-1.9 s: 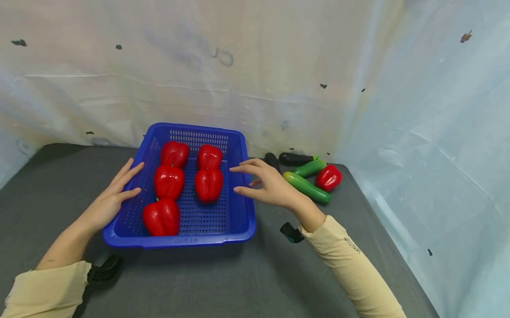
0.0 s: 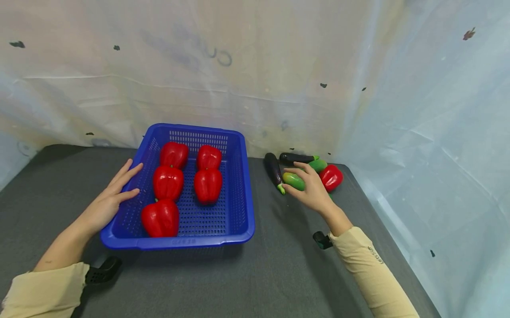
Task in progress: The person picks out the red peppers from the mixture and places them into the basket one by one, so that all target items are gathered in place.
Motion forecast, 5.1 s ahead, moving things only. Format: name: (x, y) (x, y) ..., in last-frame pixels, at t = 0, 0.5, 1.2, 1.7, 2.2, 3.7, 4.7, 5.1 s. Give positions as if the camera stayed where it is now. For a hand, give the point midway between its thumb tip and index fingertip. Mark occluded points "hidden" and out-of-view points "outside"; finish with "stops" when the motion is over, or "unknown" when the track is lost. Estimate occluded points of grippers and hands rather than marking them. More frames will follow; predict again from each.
right hand: (280, 179) (289, 175) (297, 175) (305, 175) (313, 174) (320, 176) (318, 172) (315, 172)

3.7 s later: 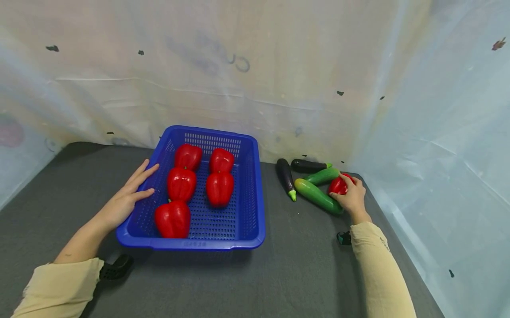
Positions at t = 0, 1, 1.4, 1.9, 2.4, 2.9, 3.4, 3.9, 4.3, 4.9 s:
red bell pepper: (342, 186) (342, 179) (339, 180) (330, 178) (319, 177) (309, 177) (293, 176) (280, 178) (267, 179) (250, 187)
right hand: (333, 184) (331, 180) (328, 180) (318, 179) (308, 180) (297, 180) (283, 182) (271, 184) (260, 186) (242, 193)

